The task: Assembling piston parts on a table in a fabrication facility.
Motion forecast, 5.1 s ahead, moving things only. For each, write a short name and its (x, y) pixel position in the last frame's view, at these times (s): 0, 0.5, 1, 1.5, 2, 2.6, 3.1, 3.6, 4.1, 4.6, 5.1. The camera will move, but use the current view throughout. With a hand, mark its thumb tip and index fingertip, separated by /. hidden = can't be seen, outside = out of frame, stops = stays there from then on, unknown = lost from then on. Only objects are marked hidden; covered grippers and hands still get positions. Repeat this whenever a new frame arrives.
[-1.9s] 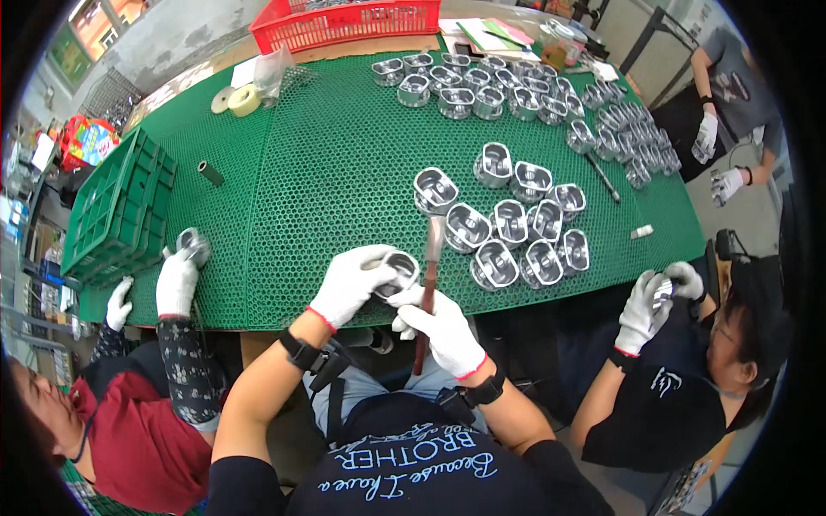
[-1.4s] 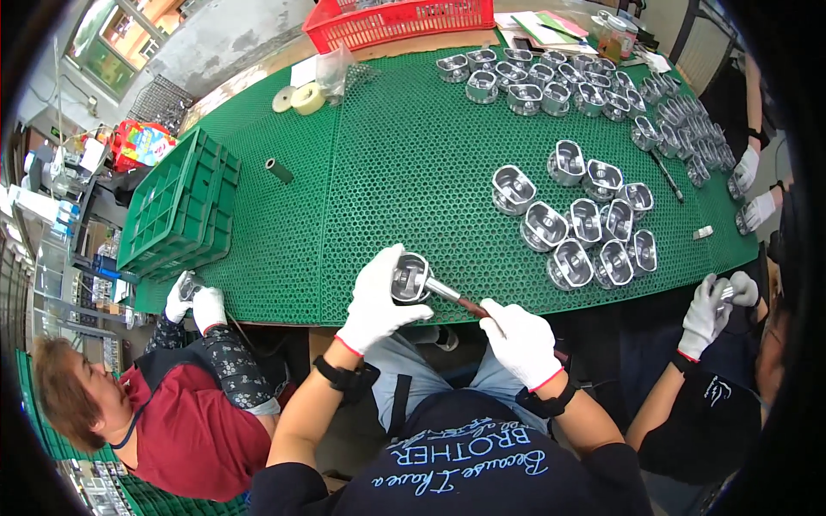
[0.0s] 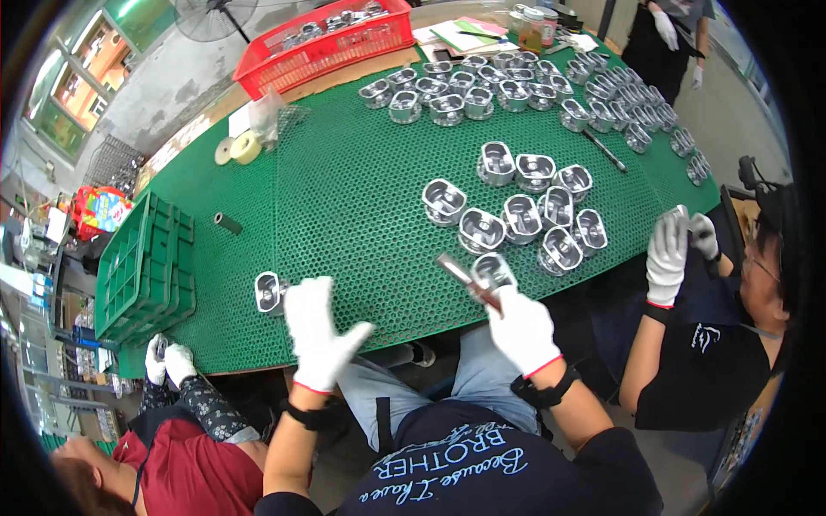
brown rod tool with metal tip: (480, 292) (451, 324) (454, 332) (427, 325) (515, 302) (489, 275) (436, 320) (462, 318) (436, 325) (493, 313) (441, 284)
silver piston: (492, 273) (371, 308) (370, 309) (369, 310) (334, 277) (304, 269) stops
silver piston: hidden hidden (506, 268) (506, 268) (506, 268) (461, 294) (377, 315) (369, 313) (371, 315) (305, 331) (252, 304)
silver piston: (480, 231) (480, 231) (480, 231) (480, 231) (480, 231) (480, 231) (480, 231) (480, 231) (480, 231) (480, 231) (428, 283)
left hand: (363, 326)/(325, 280) (389, 330)/(363, 287) (389, 331)/(364, 286) (386, 330)/(362, 285) (354, 295)/(332, 267) (419, 313)/(399, 273) (369, 301)/(358, 287) (398, 333)/(367, 285) (393, 325)/(366, 285) (328, 341)/(296, 311) (365, 323)/(327, 285)
right hand: (485, 309)/(492, 300) (457, 340)/(456, 315) (448, 340)/(450, 321) (400, 327)/(405, 305) (513, 311)/(515, 287) (473, 296)/(465, 285) (424, 333)/(423, 308) (442, 328)/(440, 312) (391, 319)/(393, 293) (471, 311)/(473, 282) (446, 291)/(433, 281)

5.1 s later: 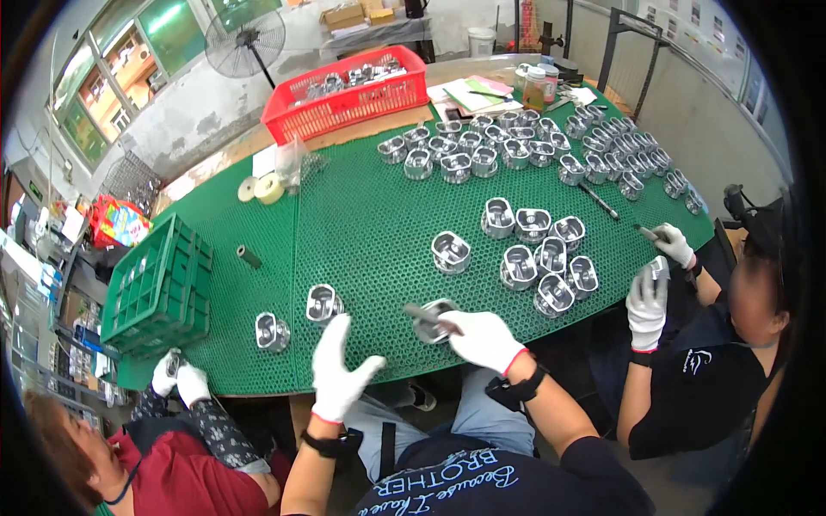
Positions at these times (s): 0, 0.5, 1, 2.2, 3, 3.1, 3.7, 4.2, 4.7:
brown rod tool with metal tip: (447, 325) (418, 346) hidden (482, 359) (463, 362) (458, 359) (520, 320) (511, 295) (399, 341)
silver piston: (435, 321) (390, 348) (360, 358) (404, 339) (407, 338) (407, 338) (402, 339) (302, 306) (306, 307)
silver piston: hidden (496, 302) (496, 302) (496, 302) (496, 302) (496, 302) (496, 302) (492, 317) (380, 346)
left hand: (375, 356)/(343, 320) (384, 343)/(365, 325) (347, 346)/(346, 335) (416, 364)/(393, 317) (420, 363)/(397, 316) (420, 363)/(397, 317) (413, 362)/(391, 320) (324, 320)/(294, 294) (376, 341)/(364, 319)
right hand: (451, 331)/(440, 322) (409, 365)/(395, 355) (369, 378)/(356, 375) (436, 358)/(442, 345) (446, 361)/(454, 362) (441, 359)/(450, 360) (507, 338)/(511, 334) (504, 315)/(501, 303) (395, 363)/(387, 353)

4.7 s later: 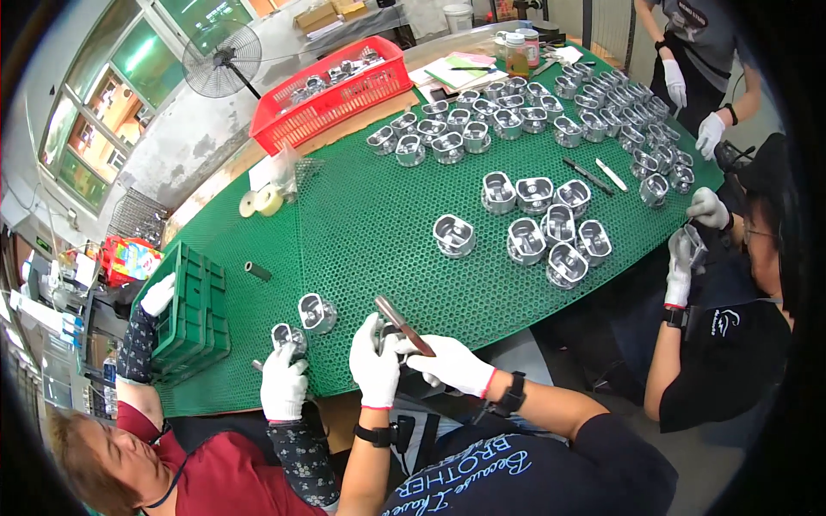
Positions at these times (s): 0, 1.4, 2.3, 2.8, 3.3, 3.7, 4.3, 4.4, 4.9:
brown rod tool with metal tip: (412, 334) (457, 348) (455, 333) (483, 353) (487, 346) (463, 343) (481, 347) (496, 335) (499, 287)
silver piston: (394, 342) (394, 343) (296, 314) stops
silver piston: (567, 264) (567, 264) (443, 316) (399, 333) (403, 333) (400, 333) (396, 333) (397, 333) (324, 356)
left hand: (391, 337)/(376, 316) (413, 359)/(380, 323) (429, 355)/(391, 319) (424, 351)/(393, 314) (425, 349)/(397, 315) (421, 348)/(387, 314) (421, 347)/(387, 314) (424, 346)/(390, 313) (358, 352)/(332, 342)
right hand: (411, 357)/(401, 347) (419, 351)/(421, 325) (456, 345)/(456, 328) (462, 355)/(465, 342) (458, 353)/(461, 338) (420, 342)/(414, 304) (482, 352)/(481, 342) (501, 345)/(500, 336) (501, 311)/(496, 307)

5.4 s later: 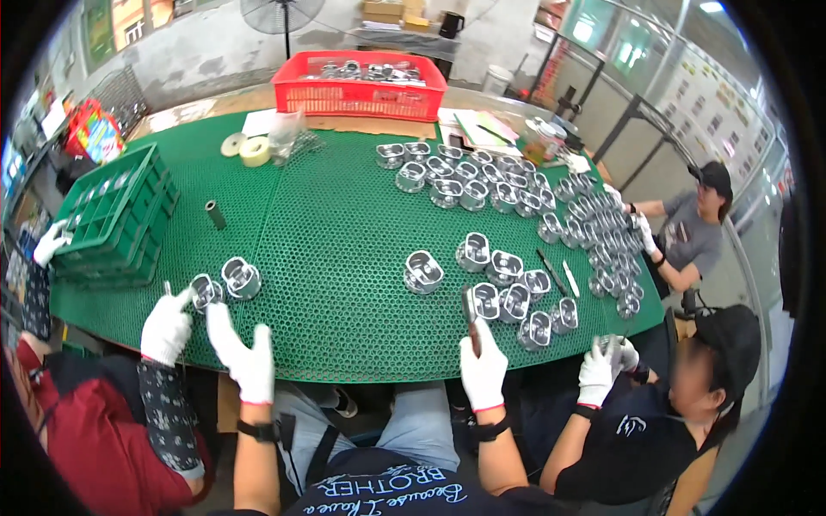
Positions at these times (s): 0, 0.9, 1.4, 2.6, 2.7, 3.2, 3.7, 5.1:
brown rod tool with metal tip: (474, 333) (417, 382) (402, 375) (453, 338) (402, 342) (409, 391) (416, 387) (419, 278)
silver piston: (483, 303) (362, 346) (359, 346) (291, 271) stops
silver piston: hidden (475, 339) (475, 339) (457, 335) (407, 339) (342, 347) (343, 347) (224, 295)
left hand: (261, 330)/(223, 303) (368, 369)/(353, 321) (365, 367)/(351, 321) (374, 375)/(359, 329) (378, 374)/(358, 331) (355, 372)/(336, 324) (356, 371)/(340, 323) (242, 314)/(206, 281)
right hand: (462, 340)/(474, 319) (425, 394)/(424, 375) (407, 389)/(407, 369) (447, 354)/(455, 350) (402, 361)/(406, 350) (400, 390)/(407, 384) (395, 384)/(407, 383) (423, 295)/(425, 281)

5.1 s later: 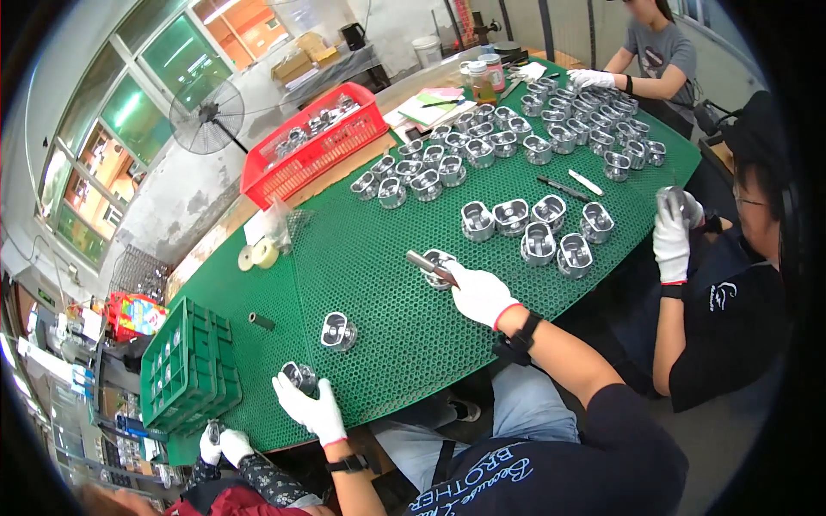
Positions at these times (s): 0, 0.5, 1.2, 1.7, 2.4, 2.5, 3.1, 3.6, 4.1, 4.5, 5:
brown rod tool with metal tip: (443, 273) (405, 378) (472, 370) (447, 366) (468, 329) (470, 328) (537, 287) (442, 338) (479, 355) (487, 354) (483, 363)
silver piston: (439, 268) (400, 359) (398, 368) (394, 366) (363, 375) (337, 366) (294, 351) stops
silver piston: hidden (501, 297) (501, 297) (501, 297) (501, 297) (501, 297) (501, 297) (421, 360) (404, 371) (406, 368) (399, 369)
left hand: (322, 385)/(279, 375) (399, 364)/(389, 348) (424, 383)/(391, 347) (422, 378)/(389, 345) (395, 379)/(364, 359) (369, 370)/(339, 355) (370, 385)/(336, 368) (418, 364)/(393, 348) (391, 366)/(377, 352) (432, 385)/(397, 351) (422, 383)/(389, 350)
right hand: (454, 285)/(450, 273) (411, 390)/(406, 376) (457, 378)/(457, 368) (415, 369)/(412, 333) (460, 342)/(459, 323) (462, 339)/(463, 321) (525, 295)/(528, 289) (433, 360)/(426, 347) (466, 362)/(466, 343) (451, 372)/(457, 360) (438, 377)/(448, 368)

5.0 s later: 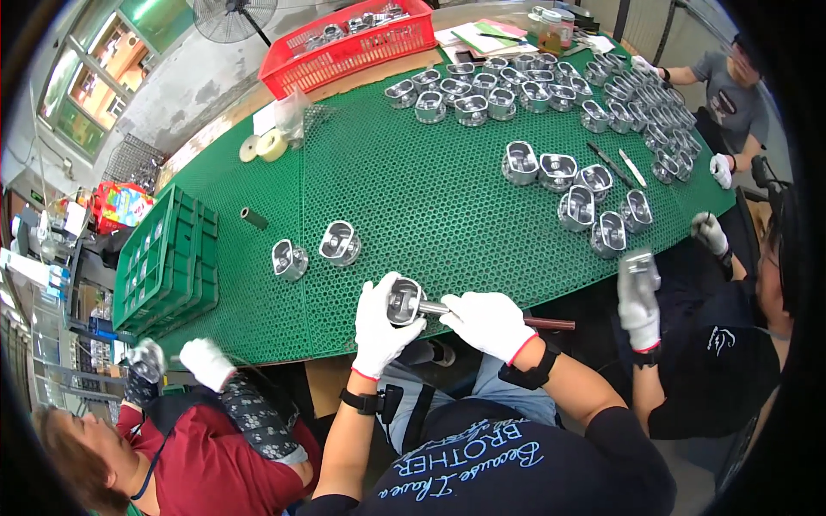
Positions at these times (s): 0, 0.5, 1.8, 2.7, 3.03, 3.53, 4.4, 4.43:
brown rod tool with metal tip: (493, 316) (497, 316) (465, 312) (464, 268) (464, 250) (467, 281) (473, 296) (471, 299)
silver piston: (404, 301) (412, 299) (415, 297) (343, 250) stops
silver piston: hidden (559, 250) (559, 250) (464, 270) (432, 276) (414, 294) stops
left hand: (422, 321)/(396, 276) (428, 320)/(398, 271) (434, 320)/(404, 272) (372, 291)/(339, 267) (427, 274)/(405, 245) (412, 283)/(394, 259) (433, 307)/(405, 271) (434, 308)/(405, 271)
right hand: (443, 318)/(455, 311) (450, 317)/(460, 308) (444, 316)/(448, 303) (556, 246)/(557, 238) (456, 287)/(451, 282) (488, 306)/(484, 283) (488, 306)/(479, 289) (489, 309)/(480, 292)

